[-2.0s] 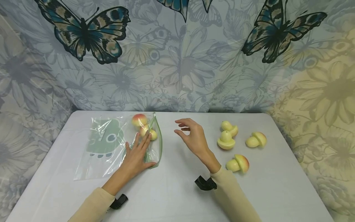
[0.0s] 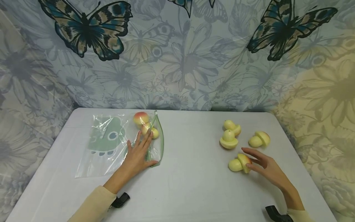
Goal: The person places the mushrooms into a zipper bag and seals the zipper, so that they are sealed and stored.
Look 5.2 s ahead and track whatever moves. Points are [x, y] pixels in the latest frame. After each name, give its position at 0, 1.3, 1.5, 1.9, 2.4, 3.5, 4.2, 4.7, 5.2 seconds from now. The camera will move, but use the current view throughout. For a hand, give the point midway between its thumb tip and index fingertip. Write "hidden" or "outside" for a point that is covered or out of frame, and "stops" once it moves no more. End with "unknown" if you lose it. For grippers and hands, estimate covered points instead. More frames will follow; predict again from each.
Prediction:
yellow toy mushroom with red-tipped cap: [241, 163] [228, 150] [223, 147] [218, 144] [207, 139] [174, 130] [162, 131] [161, 130] [156, 134]
right hand: [249, 156] [237, 147] [233, 144] [227, 140] [215, 135] [181, 128] [170, 128] [168, 128] [165, 133]

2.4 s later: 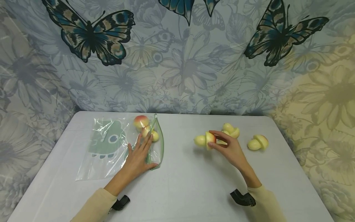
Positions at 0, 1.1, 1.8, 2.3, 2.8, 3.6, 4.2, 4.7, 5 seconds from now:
yellow toy mushroom with red-tipped cap: [206, 141] [174, 133] [162, 134] [161, 133] [156, 137] [154, 136] [151, 136] [148, 134] [148, 134]
right hand: [214, 138] [180, 131] [170, 131] [168, 131] [165, 136] [166, 136] [163, 136] stops

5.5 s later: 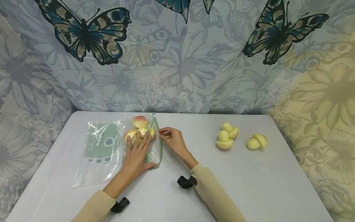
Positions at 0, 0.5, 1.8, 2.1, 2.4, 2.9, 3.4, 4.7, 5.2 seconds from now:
yellow toy mushroom with red-tipped cap: [257, 142] [257, 142] [257, 142] [257, 142] [257, 142] [256, 143] [259, 143] [244, 130] [221, 130]
right hand: [163, 134] [175, 126] [235, 117] [250, 122] [264, 129] [268, 137] [272, 139] [257, 125] [233, 125]

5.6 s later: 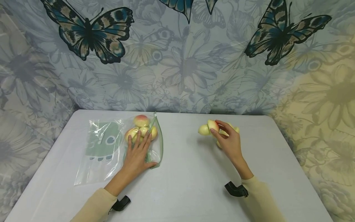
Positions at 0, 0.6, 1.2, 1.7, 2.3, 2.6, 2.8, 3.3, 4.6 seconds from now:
yellow toy mushroom with red-tipped cap: [209, 129] [199, 127] [189, 129] [174, 131] [167, 131] [166, 130] [162, 132] [158, 137] [154, 140]
right hand: [219, 126] [208, 124] [196, 126] [183, 128] [175, 127] [174, 127] [171, 130] [165, 134] [164, 138]

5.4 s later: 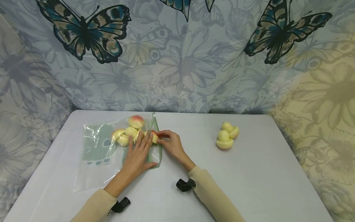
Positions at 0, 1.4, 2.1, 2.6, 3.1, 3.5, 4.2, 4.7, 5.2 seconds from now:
yellow toy mushroom with red-tipped cap: [224, 140] [224, 140] [224, 140] [224, 140] [224, 140] [223, 140] [220, 138] [209, 131] [200, 128]
right hand: [161, 137] [170, 130] [192, 118] [216, 119] [225, 126] [226, 132] [225, 132] [216, 126] [209, 122]

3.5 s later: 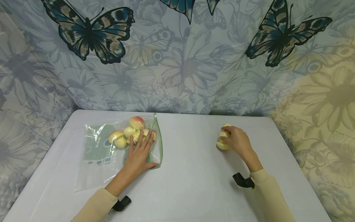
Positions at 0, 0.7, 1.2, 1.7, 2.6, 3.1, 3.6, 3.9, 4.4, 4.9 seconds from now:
yellow toy mushroom with red-tipped cap: [224, 141] [221, 139] [210, 133] [201, 129] [187, 130] [180, 130] [168, 131] [166, 133] [165, 133] [163, 134]
right hand: [226, 134] [225, 133] [217, 128] [210, 124] [197, 125] [190, 126] [178, 127] [177, 128] [178, 129] [175, 131]

